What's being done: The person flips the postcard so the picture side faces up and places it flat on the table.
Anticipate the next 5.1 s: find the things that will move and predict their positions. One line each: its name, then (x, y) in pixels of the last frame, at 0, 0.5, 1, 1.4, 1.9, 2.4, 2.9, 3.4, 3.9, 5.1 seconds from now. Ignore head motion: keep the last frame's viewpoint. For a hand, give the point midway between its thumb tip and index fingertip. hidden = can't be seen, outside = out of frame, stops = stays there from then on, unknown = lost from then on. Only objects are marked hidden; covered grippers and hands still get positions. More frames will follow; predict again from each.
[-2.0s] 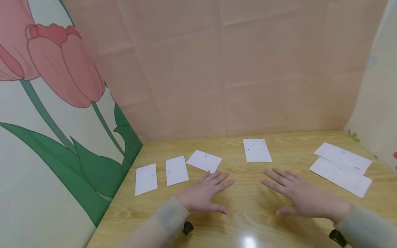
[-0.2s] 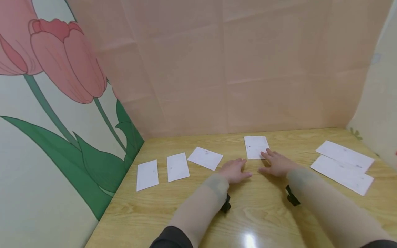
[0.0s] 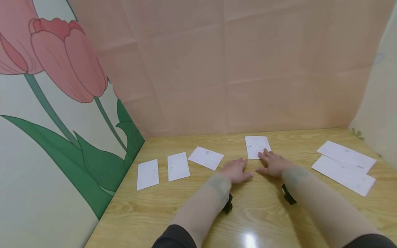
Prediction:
white postcard with green stripe: (258, 147) (258, 150) (258, 159) (256, 172) (254, 182) (246, 188) (239, 194) stops
left hand: (258, 167) (258, 168) (258, 171) (258, 174) (252, 185) (242, 198) (236, 207) (237, 214) (235, 205) (230, 189)
right hand: (265, 161) (263, 166) (268, 179) (273, 193) (273, 200) (266, 199) unknown

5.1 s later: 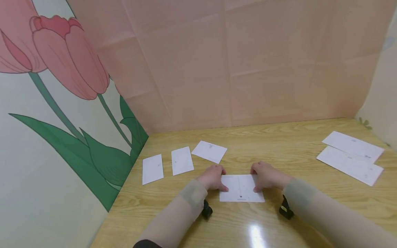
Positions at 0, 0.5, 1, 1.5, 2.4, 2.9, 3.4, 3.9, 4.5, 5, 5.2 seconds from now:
white postcard with green stripe: (241, 188) (241, 187) (240, 185) (236, 163) (240, 164) (240, 166) (239, 173) (243, 180) stops
left hand: (234, 183) (235, 180) (234, 177) (230, 169) (237, 178) (229, 162) (230, 168) (233, 176) (235, 178) (239, 185) (243, 190)
right hand: (260, 184) (259, 182) (259, 177) (263, 152) (263, 158) (263, 159) (261, 168) (262, 174) (264, 178) (256, 183) (252, 198)

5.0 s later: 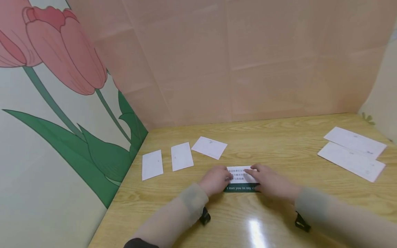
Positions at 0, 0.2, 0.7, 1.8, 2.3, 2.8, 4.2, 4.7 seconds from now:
white postcard with green stripe: (243, 179) (244, 179) (247, 179) (266, 154) (267, 143) (267, 138) stops
red postcard with white back: (210, 147) (210, 147) (210, 147) (210, 147) (210, 148) (211, 148) (232, 167) (235, 171)
left hand: (240, 181) (244, 187) (249, 202) (234, 163) (219, 153) (220, 157) (248, 183) (253, 188)
right hand: (256, 179) (253, 195) (253, 200) (265, 172) (268, 156) (268, 149) (268, 146) (259, 154)

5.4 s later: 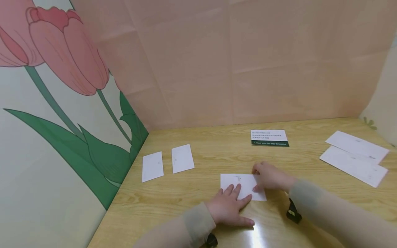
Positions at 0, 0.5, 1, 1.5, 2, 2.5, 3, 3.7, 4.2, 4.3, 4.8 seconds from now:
red postcard with white back: (243, 187) (245, 192) (245, 192) (245, 191) (243, 188) (242, 185) (243, 177) (241, 168) stops
left hand: (262, 209) (252, 201) (237, 185) (237, 185) (236, 182) (234, 177) (234, 170) (233, 165) (230, 167) stops
right hand: (259, 183) (261, 187) (262, 188) (261, 187) (260, 182) (261, 179) (261, 170) (262, 163) (273, 158) (272, 156) (266, 155)

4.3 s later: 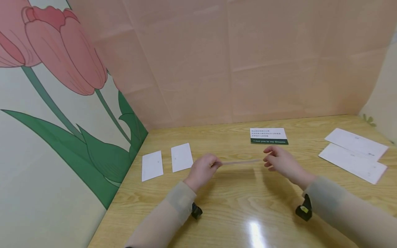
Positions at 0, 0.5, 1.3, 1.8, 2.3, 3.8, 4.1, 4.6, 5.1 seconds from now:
red postcard with white back: (239, 163) (240, 164) (243, 163) (243, 165) (242, 167) (241, 181) (241, 181) (241, 181) (239, 176)
left hand: (230, 166) (231, 167) (232, 168) (224, 155) (230, 161) (231, 174) (236, 177) (248, 200) (246, 198)
right hand: (271, 155) (265, 153) (264, 155) (264, 155) (264, 158) (262, 176) (263, 177) (263, 177) (259, 177)

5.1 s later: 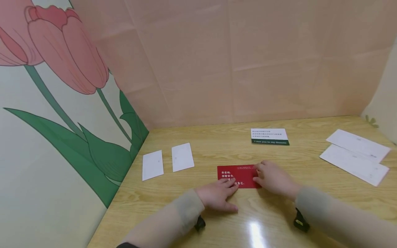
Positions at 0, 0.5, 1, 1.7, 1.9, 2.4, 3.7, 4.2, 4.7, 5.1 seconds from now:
red postcard with white back: (239, 176) (229, 161) (224, 149) (217, 141) stops
white postcard: (354, 165) (354, 165) (354, 165) (354, 165) (353, 162) (350, 164) (321, 166) (284, 166) (254, 172) (246, 177)
left hand: (247, 198) (240, 179) (233, 163) unknown
right hand: (259, 177) (259, 180) (291, 168) (341, 169) (343, 169) (341, 174) (321, 184) (287, 186) (257, 192) (249, 201)

